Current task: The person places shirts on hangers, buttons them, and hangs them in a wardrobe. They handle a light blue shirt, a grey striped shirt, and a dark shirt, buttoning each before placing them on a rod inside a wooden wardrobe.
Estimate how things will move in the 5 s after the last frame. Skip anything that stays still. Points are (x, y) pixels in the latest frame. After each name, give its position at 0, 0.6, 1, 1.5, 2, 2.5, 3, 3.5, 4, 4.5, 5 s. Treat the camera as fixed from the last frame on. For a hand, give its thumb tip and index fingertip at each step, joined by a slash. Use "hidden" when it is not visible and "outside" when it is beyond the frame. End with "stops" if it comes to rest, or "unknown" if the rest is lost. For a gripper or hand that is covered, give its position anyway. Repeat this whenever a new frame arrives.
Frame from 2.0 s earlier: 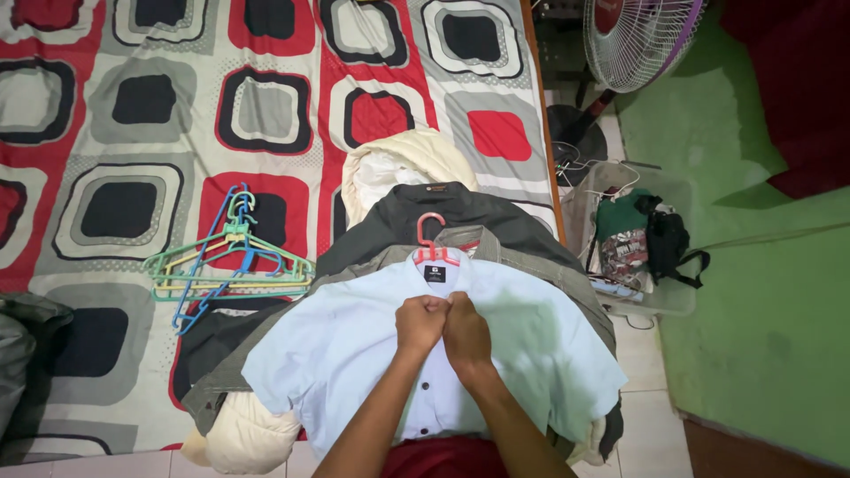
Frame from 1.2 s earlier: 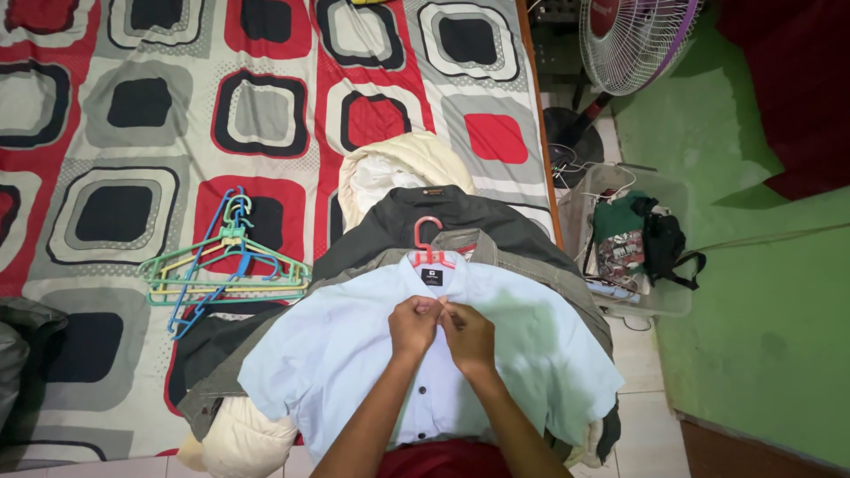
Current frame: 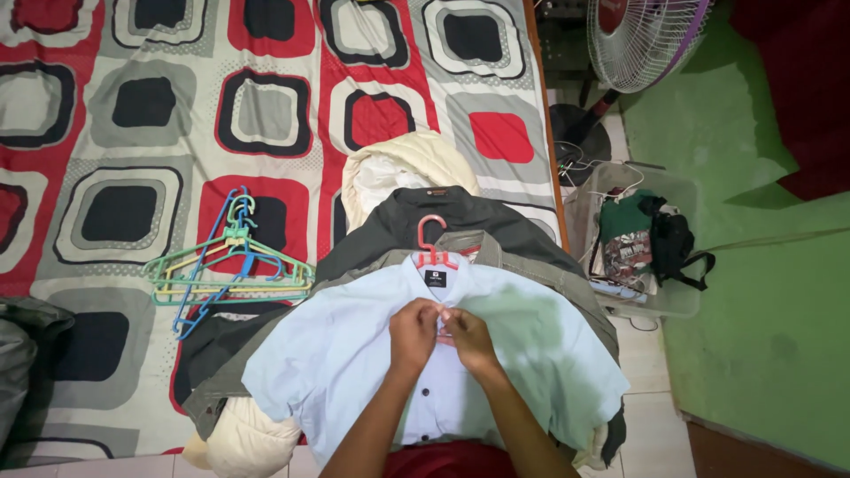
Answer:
light blue short-sleeved shirt: (433, 370) (431, 369) (433, 368) (436, 362) (437, 355) (432, 359) (386, 431) outside outside outside outside
pink plastic hanger: (433, 259) (431, 258) (431, 258) (433, 257) (437, 267) (432, 252) (370, 302) (145, 474) outside outside hidden
left hand: (437, 305)/(440, 308) (427, 303)/(429, 306) (430, 301)/(429, 304) (394, 286)/(400, 279) (391, 304)/(388, 276) (381, 280)/(375, 264) (310, 345)/(304, 317) outside outside unknown
right hand: (444, 314)/(441, 315) (437, 315)/(437, 314) (439, 313)/(439, 312) (490, 280)/(490, 277) (486, 292)/(490, 281) (487, 286)/(495, 270) (441, 314)/(446, 302) (286, 402)/(289, 389) outside outside unknown

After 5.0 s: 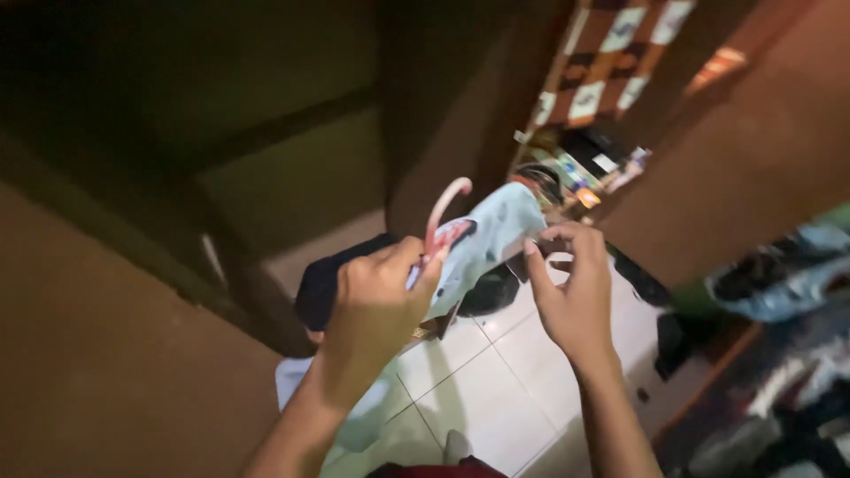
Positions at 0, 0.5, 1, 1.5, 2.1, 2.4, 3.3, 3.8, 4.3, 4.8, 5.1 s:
light blue short-sleeved shirt: (458, 266) (382, 344) (371, 377) (359, 373) (329, 337) (311, 316) (288, 296) (277, 317) (274, 310) (279, 306) (284, 311)
pink plastic hanger: (442, 242) (333, 224) (302, 219) (271, 178) (166, 88) (136, 67) (135, 48) (134, 75) (141, 92) (144, 99) (144, 101)
left hand: (439, 257)/(419, 275) (341, 229)/(338, 253) (310, 218)/(304, 241) (293, 176)/(269, 176) (208, 98)/(182, 81) (186, 92)/(167, 65) (167, 92)/(164, 78) (174, 124)/(166, 107) (167, 143)/(168, 116) (177, 170)/(172, 147) (179, 169)/(173, 150)
right hand: (529, 244)/(549, 235) (369, 336)/(387, 340) (368, 395)/(390, 376) (353, 317)/(363, 306) (260, 208)/(290, 204) (231, 171)/(262, 170) (223, 179)/(237, 170) (223, 209)/(227, 200) (217, 222)/(218, 219) (288, 202)/(274, 209) (315, 189)/(301, 196)

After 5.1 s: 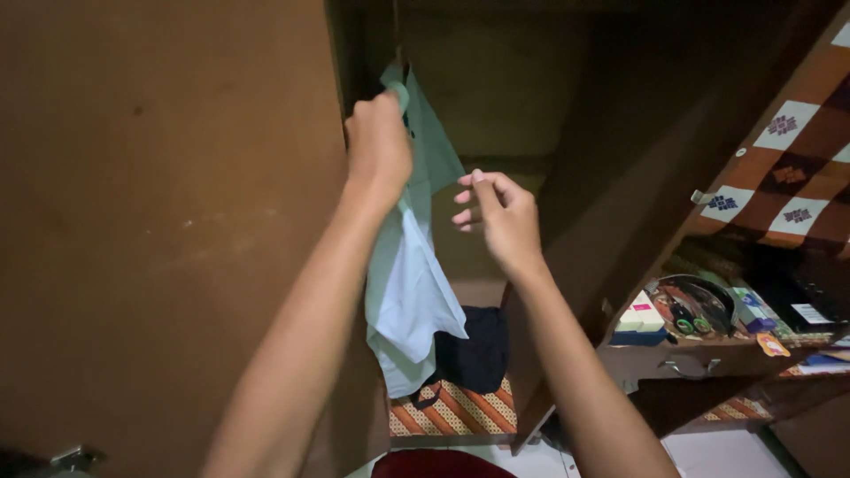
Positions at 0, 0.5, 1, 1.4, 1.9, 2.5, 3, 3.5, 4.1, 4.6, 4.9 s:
light blue short-sleeved shirt: (409, 252) (421, 204) (421, 204) hidden hidden hidden hidden hidden hidden hidden hidden
left hand: (390, 124)/(392, 113) (538, 170)/(552, 147) (805, 298)/outside outside unknown
right hand: (476, 175)/(461, 182) (578, 215)/(562, 219) outside/(819, 388) outside unknown

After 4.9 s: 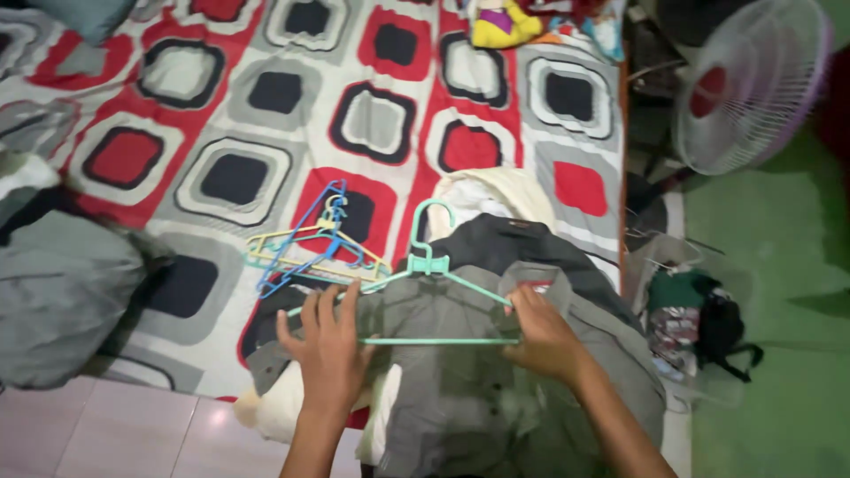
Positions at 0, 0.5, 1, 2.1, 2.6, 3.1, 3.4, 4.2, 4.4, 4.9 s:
mint green plastic hanger: (422, 281) (582, 297) (639, 305) (522, 288) (512, 285) (507, 292) (498, 292) (499, 297) (505, 294) (505, 290)
grey striped long-sleeved shirt: (491, 378) (491, 378) (518, 377) (539, 375) (545, 378) (542, 391) (529, 389) (534, 386) (547, 387) (546, 386)
left hand: (372, 347)/(354, 284) (496, 336)/(481, 293) (494, 362)/(492, 347) (531, 324)/(535, 327) (536, 300)/(515, 256) (480, 290)/(497, 249) (480, 298)/(496, 271) (481, 294)/(504, 268) (490, 297)/(503, 255) (485, 285)/(499, 245)
right hand: (511, 351)/(511, 318) (623, 377)/(642, 334) (690, 385)/(711, 349) (553, 337)/(559, 315) (543, 346)/(550, 313) (559, 341)/(599, 299) (518, 371)/(544, 358) (606, 316)/(608, 320) (602, 329)/(608, 327) (639, 343)/(645, 348)

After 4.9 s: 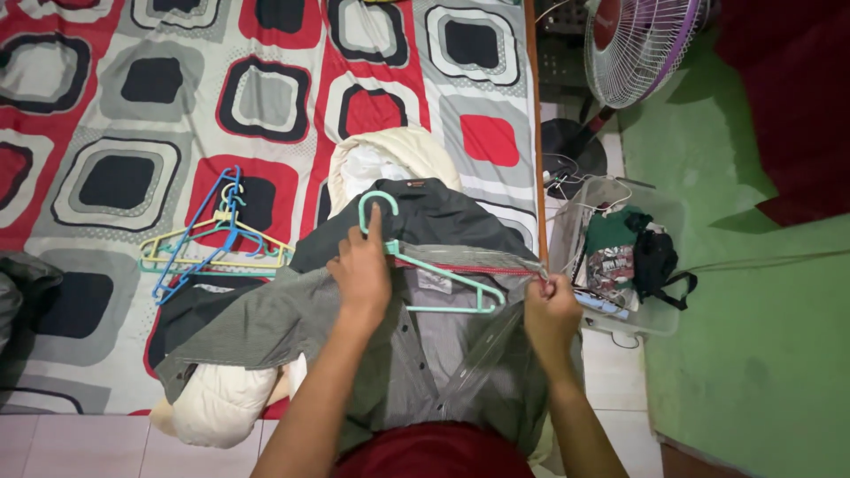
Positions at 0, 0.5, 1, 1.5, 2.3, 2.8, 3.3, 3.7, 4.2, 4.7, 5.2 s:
mint green plastic hanger: (397, 256) (420, 238) (428, 226) (444, 223) (451, 229) stops
grey striped long-sleeved shirt: (436, 348) (433, 335) (440, 327) (443, 318) (442, 328) (439, 336) stops
left hand: (368, 254)/(374, 209) (400, 244)/(405, 199) (406, 223)/(420, 187) (415, 251)/(400, 231) (437, 294)/(434, 282) (434, 367)/(419, 363) (415, 382)/(424, 368) (426, 381)/(420, 370) (424, 379)/(422, 368) (431, 389)/(428, 388) (435, 385)/(431, 381)
right hand: (534, 290)/(540, 293) (440, 332)/(453, 320) (474, 249)/(474, 224) (462, 227)/(460, 226) (486, 233)/(492, 213) (458, 356)/(461, 356) (437, 374)/(445, 369) (444, 384)/(454, 377) (451, 381)/(453, 375) (446, 388)/(448, 379) (444, 390)/(443, 385)

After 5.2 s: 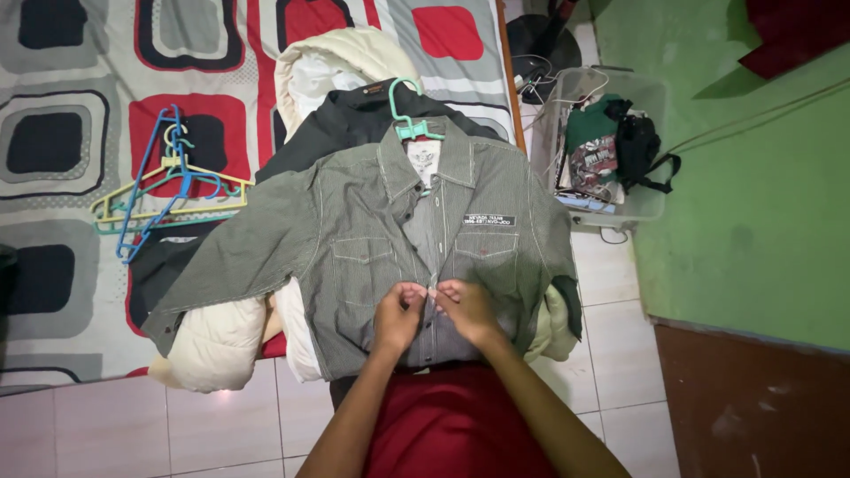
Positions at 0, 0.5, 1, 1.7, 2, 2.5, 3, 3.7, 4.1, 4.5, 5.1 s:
left hand: (424, 291)/(421, 288) (423, 293)/(422, 287) (424, 279)/(422, 275) (424, 285)/(422, 277) (422, 279)/(420, 273) (422, 282)/(422, 277) (421, 281)/(420, 274) (426, 279)/(428, 276) (422, 279)/(421, 276) (417, 280)/(404, 268) (418, 282)/(406, 264)

